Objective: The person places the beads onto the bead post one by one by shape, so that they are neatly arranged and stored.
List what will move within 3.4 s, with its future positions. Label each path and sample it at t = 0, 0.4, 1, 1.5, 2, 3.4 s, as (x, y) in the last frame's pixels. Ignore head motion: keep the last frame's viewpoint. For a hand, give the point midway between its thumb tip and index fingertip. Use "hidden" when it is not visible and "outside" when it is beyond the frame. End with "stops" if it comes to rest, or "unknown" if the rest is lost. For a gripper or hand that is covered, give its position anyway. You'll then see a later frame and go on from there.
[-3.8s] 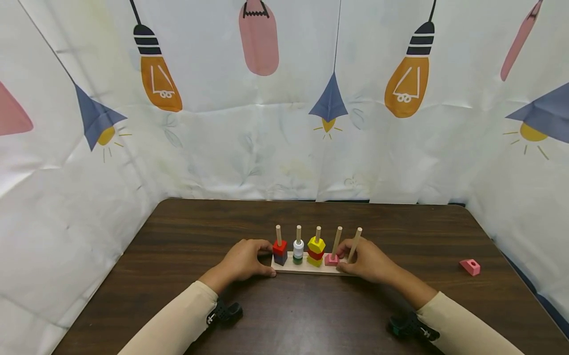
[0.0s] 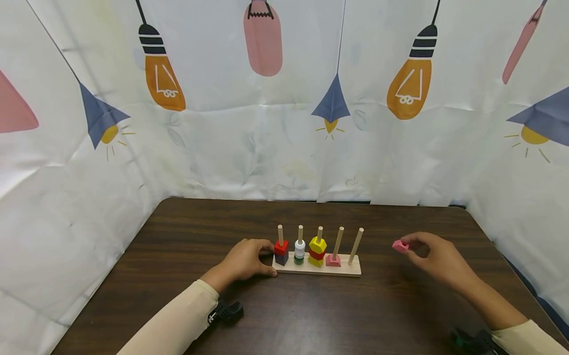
pink triangular bead: (401, 246) (391, 238) (377, 226) (359, 226) (346, 226) hidden
right hand: (399, 250) (390, 244) (375, 231) (356, 230) (343, 231) unknown

